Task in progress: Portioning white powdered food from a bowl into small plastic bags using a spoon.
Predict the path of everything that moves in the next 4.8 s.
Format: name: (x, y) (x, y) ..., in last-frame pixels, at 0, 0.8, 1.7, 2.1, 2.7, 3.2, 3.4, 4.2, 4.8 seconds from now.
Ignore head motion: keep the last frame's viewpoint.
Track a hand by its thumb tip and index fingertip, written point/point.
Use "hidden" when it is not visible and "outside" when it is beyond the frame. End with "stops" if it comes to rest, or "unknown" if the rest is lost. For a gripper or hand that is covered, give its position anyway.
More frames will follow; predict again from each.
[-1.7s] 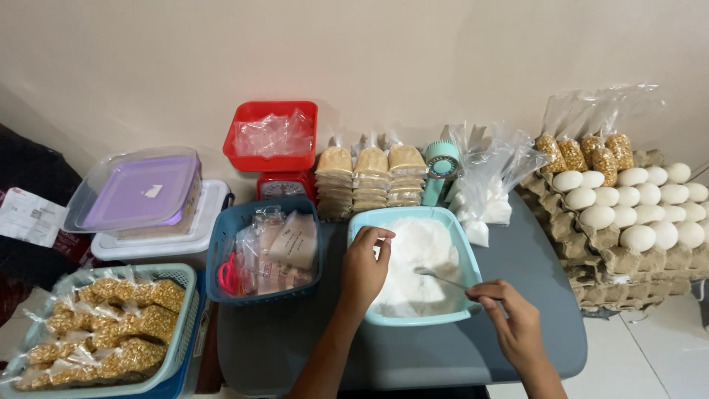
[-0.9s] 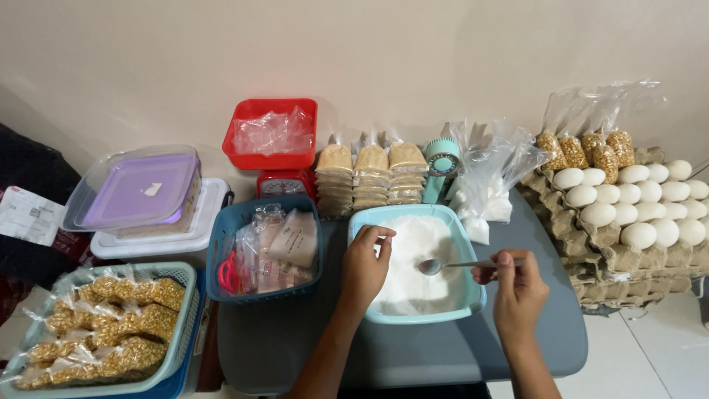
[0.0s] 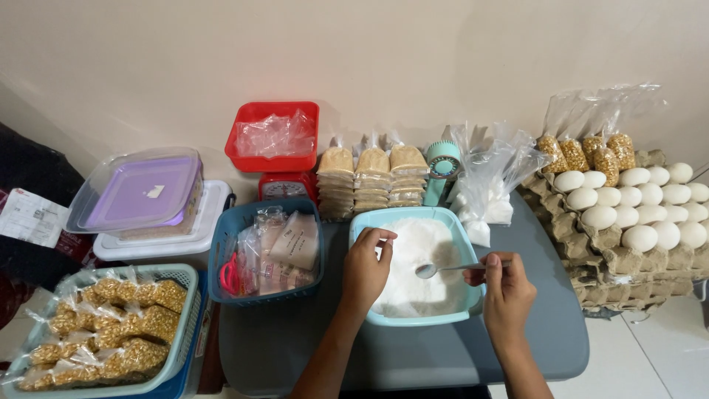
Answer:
metal spoon: (459, 268) (459, 267) (499, 257) (614, 229) (557, 206) (555, 205) (552, 209) (553, 219) (524, 233)
left hand: (387, 243)/(393, 240) (388, 243)/(393, 240) (388, 242)/(395, 241) (388, 242)/(394, 240) (389, 242)/(395, 240) (391, 242)/(396, 239) (391, 242)/(396, 239) (395, 241)/(398, 239) (386, 228)/(392, 221)
right hand: (494, 256)/(485, 263) (497, 254)/(486, 263) (564, 252)/(546, 257) (662, 232)/(640, 231) (578, 207)/(568, 205) (579, 214)/(572, 210) (571, 214)/(566, 211) (575, 232)/(567, 225) (586, 240)/(558, 238)

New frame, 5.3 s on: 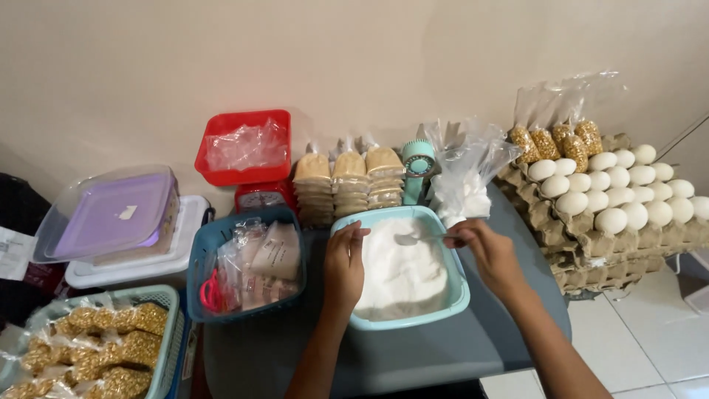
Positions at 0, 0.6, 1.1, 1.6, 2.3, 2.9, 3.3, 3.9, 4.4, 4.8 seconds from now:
metal spoon: (432, 238) (428, 264) (447, 226) (419, 277) (412, 277) (441, 226) (393, 239) (435, 248) (399, 217) (389, 228)
left hand: (360, 232)/(369, 232) (352, 233)/(364, 230) (351, 232)/(363, 229) (348, 231)/(356, 223) (348, 227)/(354, 221) (347, 227)/(354, 221) (345, 226)/(353, 220) (341, 226)/(351, 219) (328, 228)/(342, 219) (328, 228)/(338, 218)
right hand: (460, 230)/(450, 231) (441, 274)/(433, 270) (473, 227)/(465, 225) (445, 287)/(440, 284) (418, 287)/(419, 285) (464, 226)/(455, 228) (405, 245)/(398, 248) (463, 245)/(451, 248) (418, 210)/(407, 212) (404, 226)/(394, 227)

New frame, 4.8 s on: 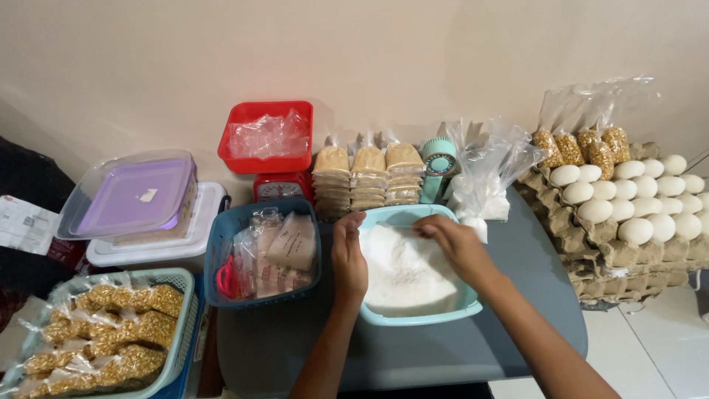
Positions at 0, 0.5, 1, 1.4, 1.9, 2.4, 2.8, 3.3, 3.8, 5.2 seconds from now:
metal spoon: (410, 227) (448, 261) (440, 224) (401, 240) (449, 256) (418, 222) (420, 235) (466, 235) (408, 221) (390, 216)
right hand: (426, 226)/(415, 226) (479, 265)/(470, 264) (475, 213)/(464, 217) (410, 240)/(406, 245) (480, 255)/(473, 257) (428, 205)/(421, 217) (441, 220)/(431, 228) (529, 211)/(508, 225) (439, 204)/(426, 209) (401, 202)/(398, 208)

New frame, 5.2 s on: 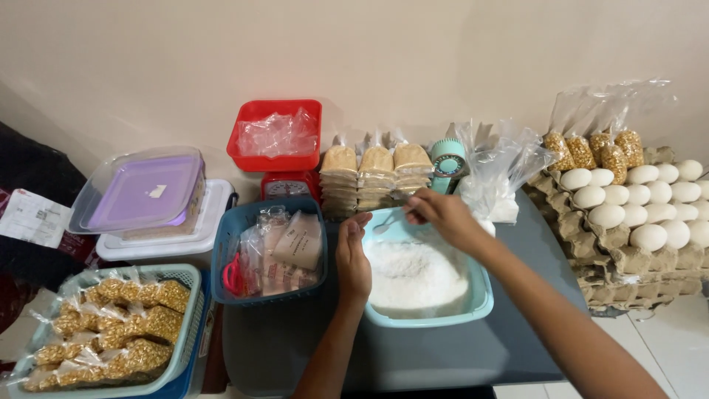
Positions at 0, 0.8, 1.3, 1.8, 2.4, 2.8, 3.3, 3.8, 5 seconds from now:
metal spoon: (397, 217) (400, 250) (447, 239) (415, 222) (438, 262) (482, 251) (451, 252) (437, 229) (437, 267)
right hand: (408, 203)/(405, 209) (397, 217)/(410, 239) (469, 193)/(465, 216) (438, 199)/(428, 210) (460, 229)/(455, 243) (523, 235)/(515, 241) (452, 239)/(453, 240) (467, 204)/(463, 213) (451, 249)/(442, 254)

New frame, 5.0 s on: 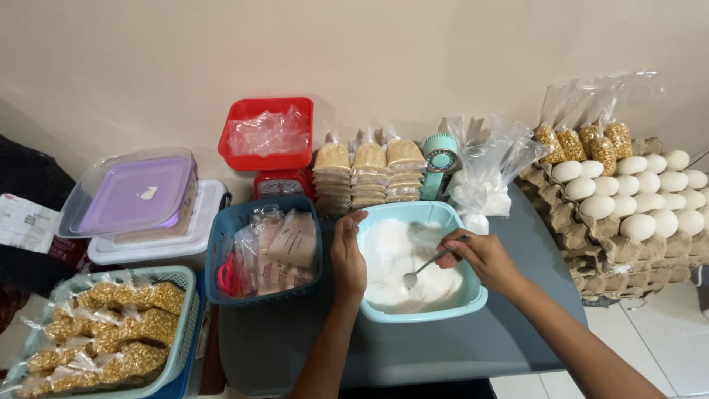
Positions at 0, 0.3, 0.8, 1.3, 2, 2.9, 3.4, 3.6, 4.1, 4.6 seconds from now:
metal spoon: (432, 262) (426, 240) (454, 219) (401, 293) (426, 234) (446, 228) (450, 232) (456, 231) stops
small clear plastic bag: hidden hidden hidden hidden hidden hidden hidden hidden (276, 220) (294, 211)
left hand: (345, 223)/(359, 213) (346, 222)/(360, 213) (345, 222)/(360, 213) (345, 222)/(361, 213) (347, 222)/(361, 213) (357, 220)/(370, 215) (324, 217)/(324, 210) (288, 212)/(291, 219) (289, 217)/(290, 214) (294, 216)/(284, 200)
right hand: (445, 244)/(436, 248) (443, 225)/(435, 227) (476, 208)/(468, 211) (419, 282)/(412, 284) (440, 225)/(433, 223) (462, 216)/(459, 234) (469, 227)/(479, 216) (471, 226)/(486, 212) (342, 220)/(344, 210) (295, 212)/(296, 206)

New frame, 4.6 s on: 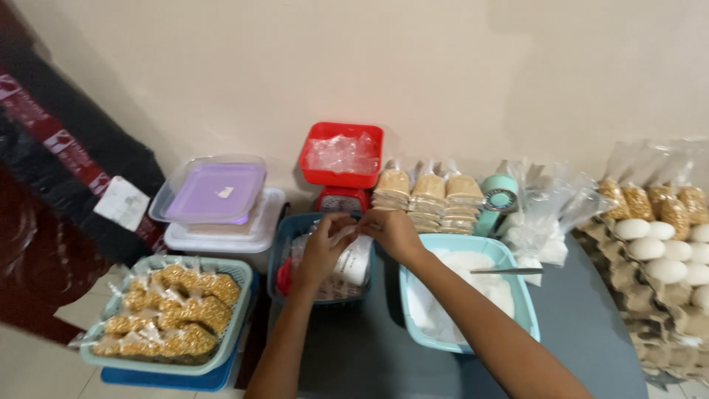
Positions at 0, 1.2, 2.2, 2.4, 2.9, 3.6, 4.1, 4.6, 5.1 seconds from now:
small clear plastic bag: (356, 227) (413, 201) (452, 218) (479, 211) (490, 220) (460, 228) (479, 218) (467, 219) (458, 217)
left hand: (356, 232)/(348, 216) (358, 229)/(360, 223) (445, 224)/(434, 233) (439, 222)/(434, 240) (448, 230)/(438, 243) (445, 235)/(451, 212) (455, 242)/(452, 239) (445, 241)/(442, 235) (445, 244)/(452, 225)
right hand: (356, 228)/(358, 223) (473, 167)/(473, 165) (463, 222)/(458, 210) (444, 234)/(446, 219) (475, 218)/(466, 215) (461, 221)/(455, 213) (464, 232)/(459, 223) (457, 232)/(450, 218) (458, 225)/(452, 211)

